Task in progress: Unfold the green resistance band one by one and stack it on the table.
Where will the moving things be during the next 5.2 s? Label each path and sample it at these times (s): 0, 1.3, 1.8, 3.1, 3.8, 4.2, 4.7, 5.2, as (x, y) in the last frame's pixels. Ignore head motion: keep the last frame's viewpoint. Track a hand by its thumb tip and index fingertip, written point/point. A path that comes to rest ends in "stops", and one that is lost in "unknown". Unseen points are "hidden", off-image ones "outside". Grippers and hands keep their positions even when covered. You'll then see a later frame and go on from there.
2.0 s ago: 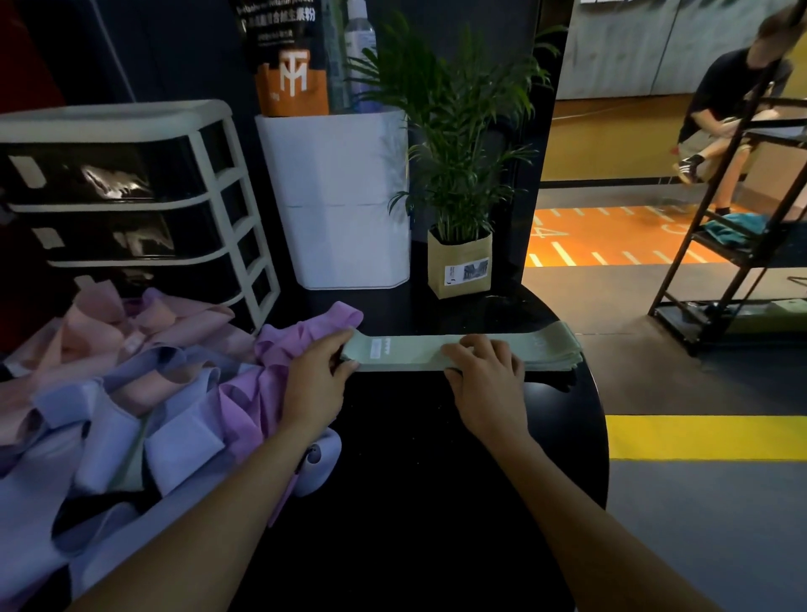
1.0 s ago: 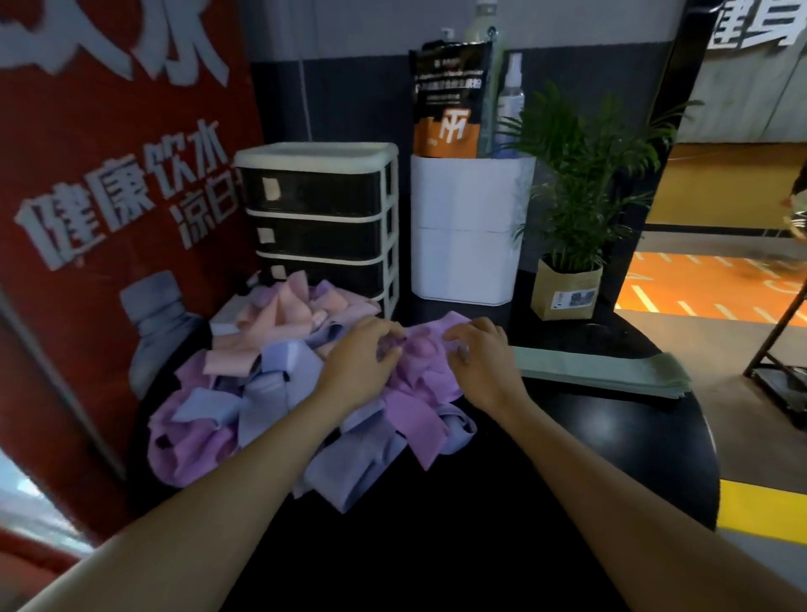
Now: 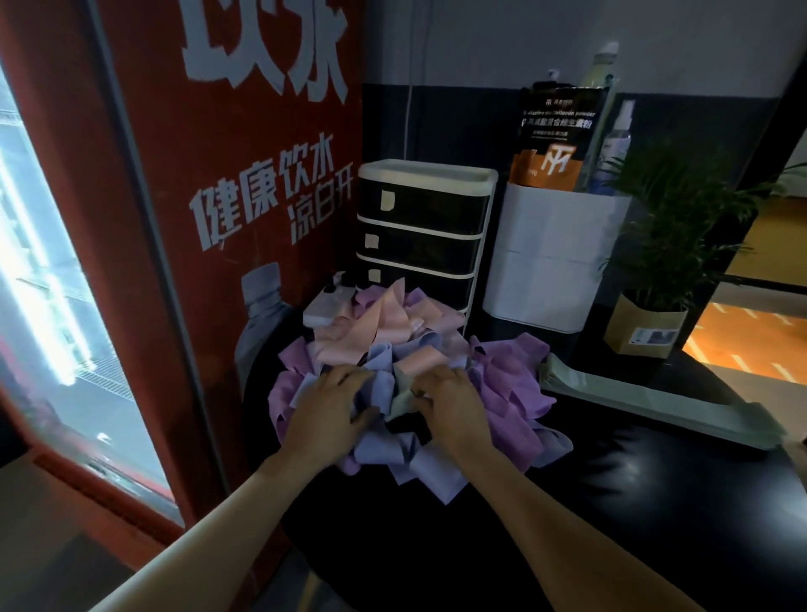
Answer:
green resistance band: (402, 403) (548, 288) (518, 349) (516, 353) (538, 346) (600, 357) (648, 381) (639, 398)
left hand: (378, 408)/(373, 374) (502, 224)/(515, 236) (455, 270)/(471, 290) (381, 334)/(390, 328) (414, 315)/(412, 330) (488, 311)/(485, 314) (556, 331)/(545, 329) (555, 356)/(544, 354)
right hand: (422, 389)/(417, 389) (610, 199)/(612, 215) (586, 278)/(590, 297) (664, 341)/(655, 329) (681, 362)/(668, 357) (752, 374)/(746, 374) (794, 393)/(789, 395) (775, 403)/(766, 406)

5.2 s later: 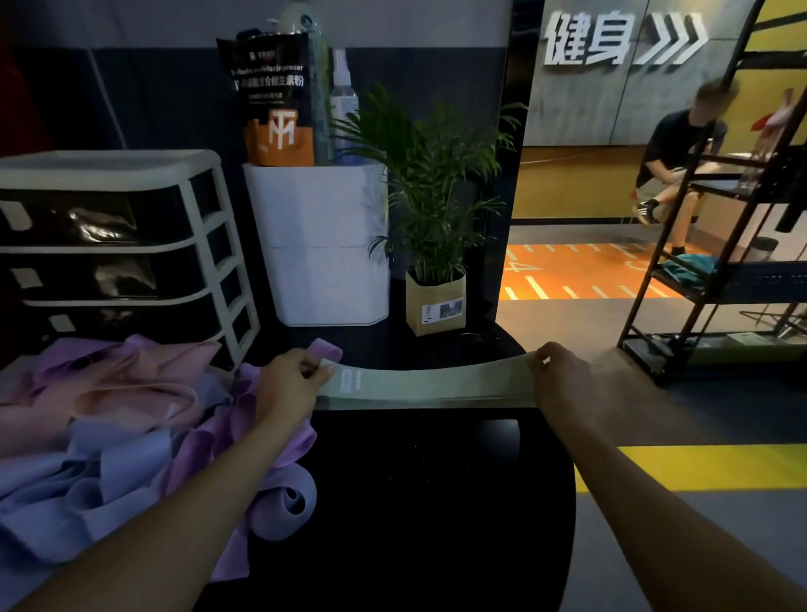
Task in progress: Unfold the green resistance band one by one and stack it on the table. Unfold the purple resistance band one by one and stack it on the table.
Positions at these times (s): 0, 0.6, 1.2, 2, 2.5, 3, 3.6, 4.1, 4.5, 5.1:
pile of pink and purple resistance bands: (139, 448) (139, 448) (139, 448) (139, 448) (139, 448) (139, 448) (131, 464) (89, 449) (58, 505) (154, 458)
left hand: (330, 365)/(319, 365) (340, 405)/(328, 364) (339, 403)/(329, 355) (330, 403)/(337, 365) (316, 359)/(319, 337) (70, 423)/(87, 385) outside outside outside (109, 400)/(67, 389)
right hand: (538, 356)/(534, 359) (430, 381)/(433, 359) (412, 401)/(404, 382) (413, 411)/(402, 376) (388, 396)/(380, 370) (204, 420)/(199, 397) (57, 537)/(45, 494) (92, 308)/(71, 292) outside (207, 404)/(222, 394)

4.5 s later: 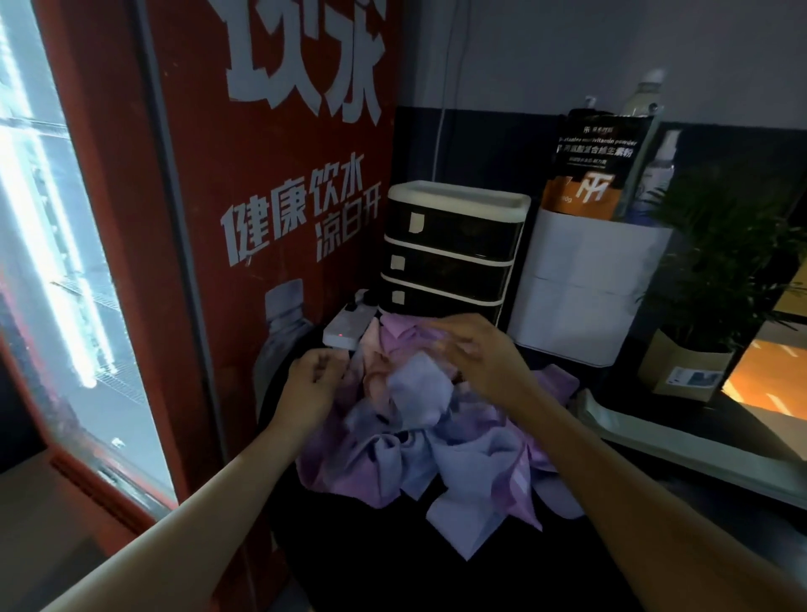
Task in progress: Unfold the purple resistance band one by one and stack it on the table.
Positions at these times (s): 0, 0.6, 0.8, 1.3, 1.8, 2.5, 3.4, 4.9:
green resistance band: hidden hidden hidden hidden (461, 365) (445, 380) (618, 405) (674, 425)
pile of pink and purple resistance bands: (429, 423) (437, 419) (434, 421) (438, 361) (420, 406) (416, 422) (435, 407) (435, 407)
left hand: (344, 354)/(347, 362) (431, 362)/(388, 345) (402, 352)/(391, 333) (426, 268)/(423, 247) (474, 466)/(476, 423) (420, 419)/(411, 381) (547, 301)/(553, 315) (691, 292)/(703, 290)
right hand: (437, 341)/(426, 326) (495, 389)/(497, 385) (485, 391)/(487, 385) (490, 329)/(484, 300) (486, 369)/(480, 368) (490, 390)/(479, 406) (587, 317)/(585, 319) (670, 420)/(666, 402)

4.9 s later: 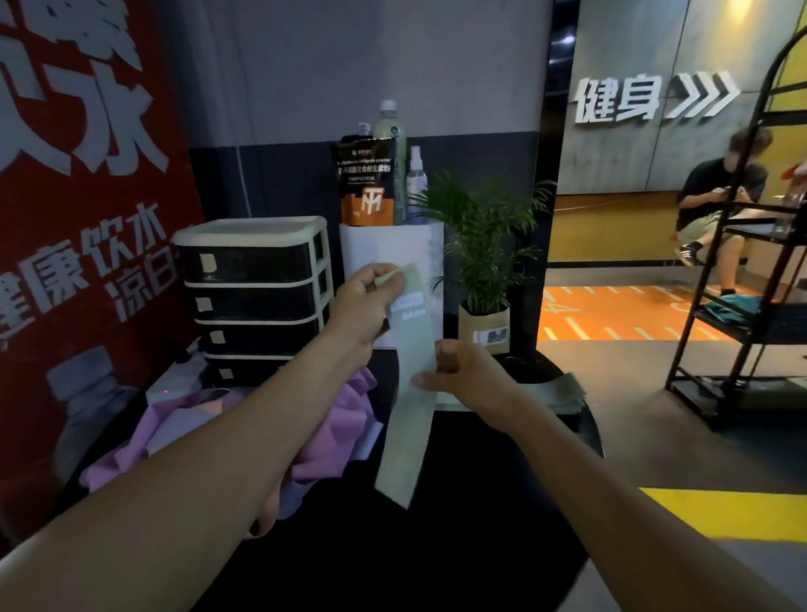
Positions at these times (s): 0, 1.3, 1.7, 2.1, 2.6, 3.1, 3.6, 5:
green resistance band: (412, 385) (483, 389) (477, 390) (483, 389) (481, 390) (487, 389) (491, 388) (472, 398)
left hand: (402, 277)/(402, 274) (397, 374)/(397, 373) (398, 379)/(394, 377) (397, 379)/(395, 375) (402, 401)/(400, 374) (401, 401)/(399, 371) (400, 403)/(399, 374) (191, 439)/(129, 407)
right hand: (412, 381)/(413, 368) (570, 376)/(571, 374) (556, 373)/(557, 363) (471, 401)/(467, 390) (473, 403)/(468, 391) (422, 405)/(429, 369) (425, 409)/(426, 382) (237, 432)/(283, 376)

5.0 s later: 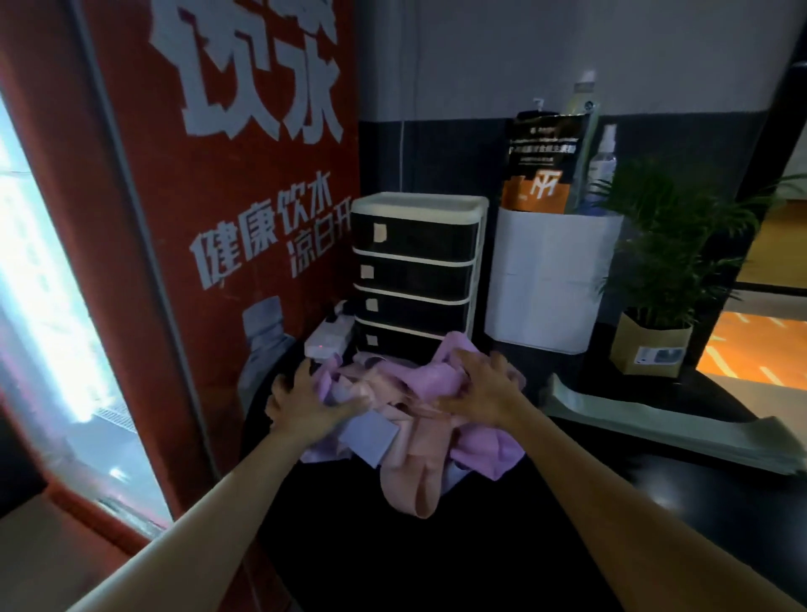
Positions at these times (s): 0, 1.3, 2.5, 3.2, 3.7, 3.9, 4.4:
lavender-purple resistance band: hidden hidden (400, 387) (472, 317) (514, 363) (552, 375) (622, 410)
left hand: (373, 401)/(309, 357) (407, 393)/(392, 369) (369, 409)/(382, 399) (414, 355)/(417, 354) (566, 256)/(561, 276) (603, 275)/(621, 284) (704, 402)/(657, 351)
right hand: (415, 404)/(445, 357) (435, 386)/(431, 338) (422, 369)/(422, 374) (541, 276)/(528, 293) (586, 280)/(581, 297) (606, 300)/(615, 276) (709, 305)/(710, 338)

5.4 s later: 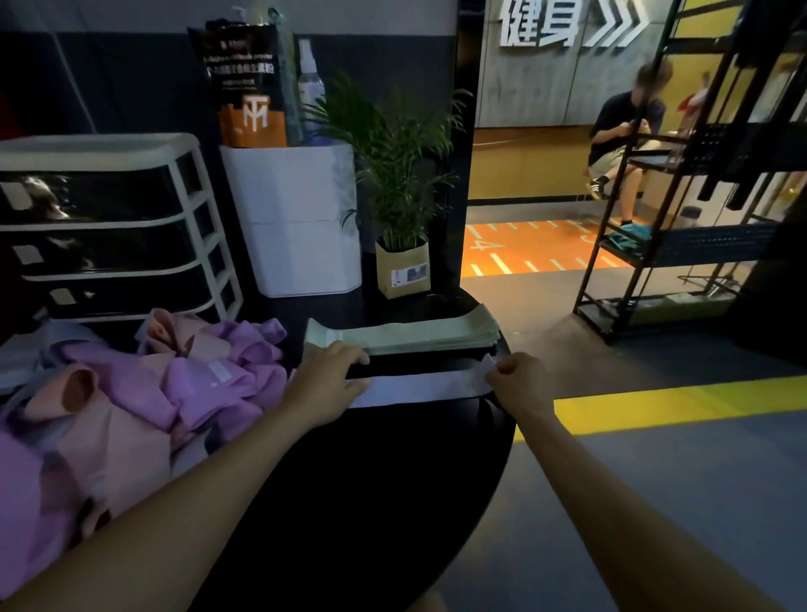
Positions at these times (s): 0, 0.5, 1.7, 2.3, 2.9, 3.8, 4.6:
lavender-purple resistance band: (401, 387) (391, 386) (419, 380) (421, 379) (403, 382) stops
lavender-purple resistance band: hidden hidden hidden hidden hidden (141, 282) (244, 325)
pile of pink and purple resistance bands: (132, 410) (132, 410) (65, 440) (63, 447) (58, 450) (83, 433) outside
left hand: (367, 378)/(366, 358) (357, 403)/(361, 381) (269, 402)/(284, 370) (278, 400)/(292, 359) (197, 411)/(203, 379) (78, 330)/(80, 325) (215, 244)/(214, 217)
right hand: (493, 368)/(508, 387) (464, 375)/(462, 358) (338, 406)/(338, 389) (352, 402)/(346, 386) (289, 387)/(288, 375) (148, 240)/(144, 235) (262, 241)/(271, 253)

